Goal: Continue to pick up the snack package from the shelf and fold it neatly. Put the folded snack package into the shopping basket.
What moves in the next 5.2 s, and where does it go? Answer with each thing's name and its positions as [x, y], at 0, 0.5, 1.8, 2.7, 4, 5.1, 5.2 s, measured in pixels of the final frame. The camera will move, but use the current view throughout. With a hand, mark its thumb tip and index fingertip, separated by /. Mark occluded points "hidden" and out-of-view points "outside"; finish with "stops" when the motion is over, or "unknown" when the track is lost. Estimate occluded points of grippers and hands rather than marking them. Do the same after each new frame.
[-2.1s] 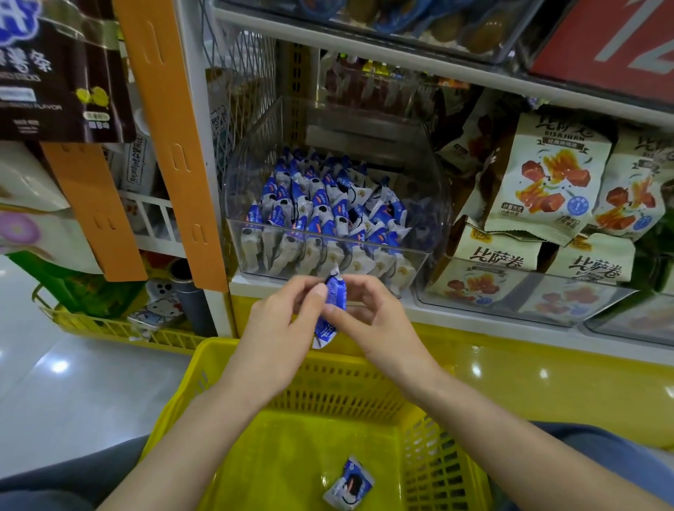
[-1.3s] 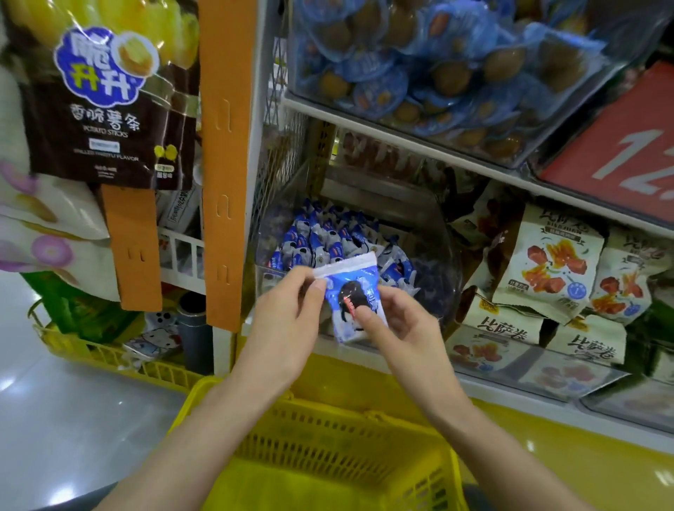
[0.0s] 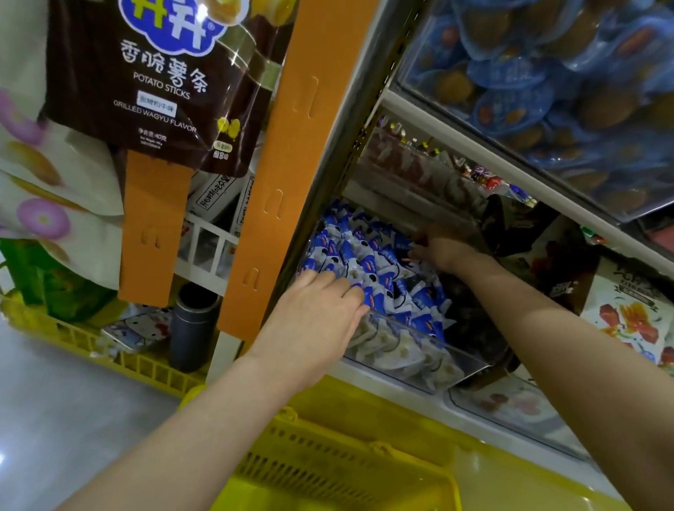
blue and white cookie packet: [415, 254] [362, 243] [359, 223] [431, 225] [411, 264] hidden hidden
blue and white cookie packet: hidden hidden [388, 290] [352, 278] [359, 283] [450, 463] [444, 463]
left hand: [366, 299]/[358, 303] [370, 238]/[372, 234] [397, 265]/[387, 241] [369, 254]/[360, 244] [366, 262]/[358, 248] [387, 371]/[393, 393] [378, 376]/[395, 388]
right hand: [412, 251]/[413, 238] [389, 242]/[381, 242] [407, 225]/[398, 223] [438, 223]/[435, 223] [409, 264]/[407, 270] [413, 383]/[417, 399] [420, 388]/[417, 402]

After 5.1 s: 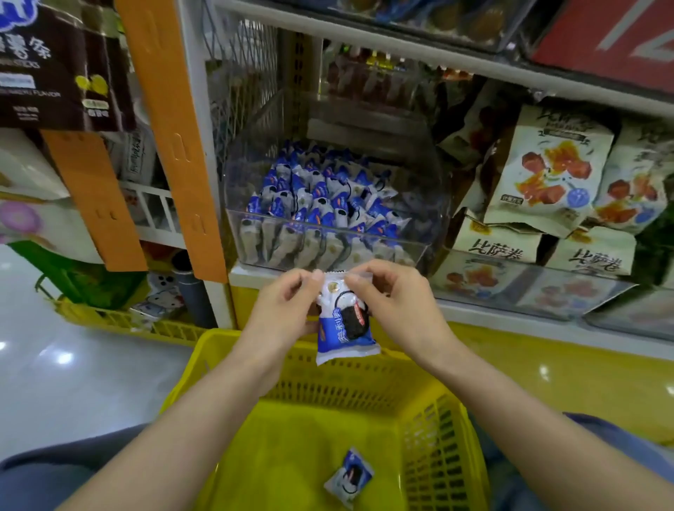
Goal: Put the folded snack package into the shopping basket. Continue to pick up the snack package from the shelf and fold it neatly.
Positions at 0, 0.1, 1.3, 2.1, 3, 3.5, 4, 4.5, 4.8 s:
blue and white cookie packet: [344, 317] [348, 322] [314, 463] [300, 474] stops
blue and white cookie packet: hidden hidden hidden hidden hidden hidden [307, 125] [286, 238] [305, 311]
left hand: [320, 271]/[333, 289] [316, 277]/[339, 286] [306, 476]/[292, 463] [328, 387]/[322, 370] [273, 214]/[275, 226] [273, 230]/[273, 230] [275, 219]/[278, 222] [267, 228]/[274, 231] [301, 297]/[304, 285]
right hand: [346, 275]/[343, 285] [356, 279]/[350, 290] [451, 388]/[461, 366] [436, 406]/[451, 387] [302, 144]/[301, 143] [276, 143]/[290, 149] [316, 97]/[319, 99] [298, 206]/[298, 211] [302, 270]/[299, 281]

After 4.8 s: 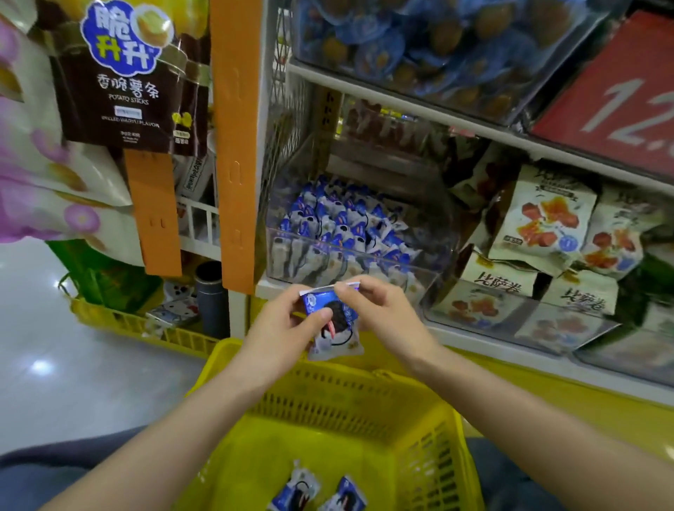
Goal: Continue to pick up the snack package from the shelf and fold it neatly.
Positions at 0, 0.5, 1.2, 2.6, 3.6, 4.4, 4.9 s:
blue and white cookie packet: [332, 320] [343, 346] [349, 324] [363, 340] [342, 332] [339, 332] [337, 317]
left hand: [329, 308]/[332, 298] [336, 306]/[332, 326] [328, 301]/[331, 311] [367, 333]/[357, 315] [349, 314]/[351, 313] [334, 310]/[336, 313] [340, 300]/[325, 302]
right hand: [333, 284]/[329, 294] [339, 312]/[339, 318] [361, 343]/[364, 328] [377, 310]/[371, 319] [348, 327]/[339, 315] [355, 331]/[346, 308] [349, 330]/[341, 307]

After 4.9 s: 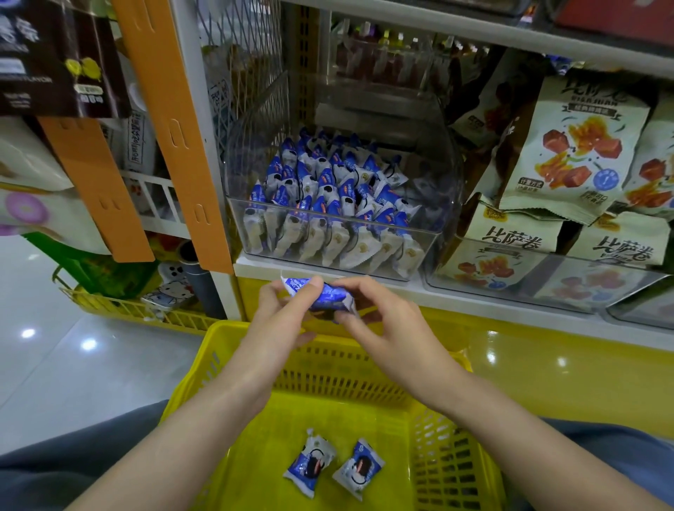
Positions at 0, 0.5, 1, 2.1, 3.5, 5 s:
blue and white cookie packet: [319, 295] [352, 315] [330, 307] [210, 190] [226, 191] [301, 126]
blue and white cookie packet: hidden hidden hidden hidden [242, 246] [196, 194]
left hand: [319, 276]/[309, 277] [349, 309]/[349, 292] [319, 274]/[327, 278] [208, 174]/[218, 177] [254, 211]/[262, 202] [204, 184]/[197, 171]
right hand: [332, 311]/[321, 285] [368, 269]/[353, 302] [330, 316]/[323, 286] [300, 122]/[307, 128] [251, 201]/[247, 223] [296, 137]/[305, 139]

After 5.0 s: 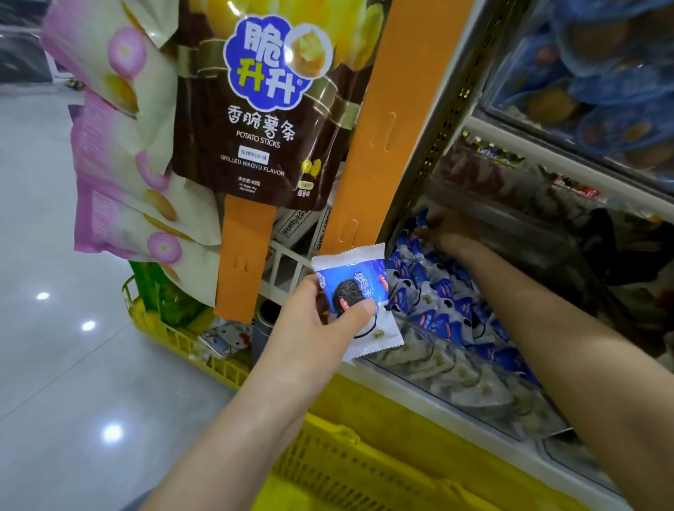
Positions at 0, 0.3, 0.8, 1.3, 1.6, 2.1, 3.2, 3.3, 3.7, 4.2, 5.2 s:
blue and white cookie packet: [357, 301] [360, 308] [369, 312] [420, 379] [439, 459] [451, 481] [450, 497] [449, 502] [458, 485] [439, 454] [413, 444]
left hand: [372, 296]/[362, 276] [378, 304]/[369, 281] [381, 308]/[370, 284] [427, 353]/[428, 333] [450, 399]/[448, 398] [470, 423]/[464, 425] [461, 435]/[458, 469] [459, 434]/[454, 454] [475, 470]/[455, 448] [443, 438]/[457, 414] [434, 429]/[412, 403]
right hand: [413, 233]/[419, 236] [419, 236]/[430, 244] [424, 227]/[414, 230] [459, 333]/[439, 328] [457, 401]/[458, 419] [475, 430]/[473, 440] [455, 456]/[461, 463] [464, 451]/[463, 463] [477, 427]/[481, 448] [459, 442]/[452, 420] [435, 460]/[426, 428]

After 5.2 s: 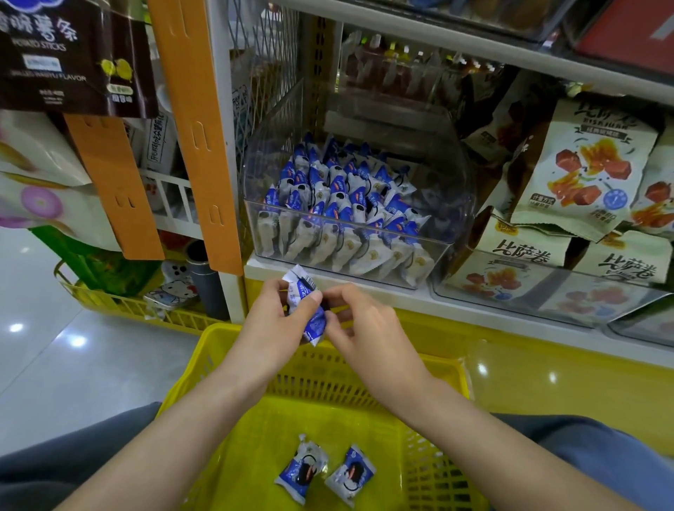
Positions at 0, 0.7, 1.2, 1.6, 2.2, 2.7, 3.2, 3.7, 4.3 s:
blue and white cookie packet: [305, 306] [309, 293] [314, 255] [276, 242] [205, 189] [219, 190] [250, 216] [274, 202] [337, 122]
blue and white cookie packet: hidden hidden hidden hidden hidden [331, 144] [315, 132] [243, 222] [243, 206]
left hand: [317, 288]/[307, 278] [305, 262]/[308, 270] [314, 266]/[310, 242] [269, 213]/[257, 201] [208, 178]/[208, 172] [221, 180]/[215, 169] [219, 177]/[257, 191] [255, 202]/[274, 190] [242, 192]/[253, 190]
right hand: [322, 310]/[314, 290] [316, 307]/[313, 287] [317, 272]/[325, 242] [278, 264]/[286, 238] [322, 126]/[329, 131] [325, 141]/[333, 144] [319, 112]/[318, 119] [286, 199]/[277, 186] [340, 122]/[348, 119]

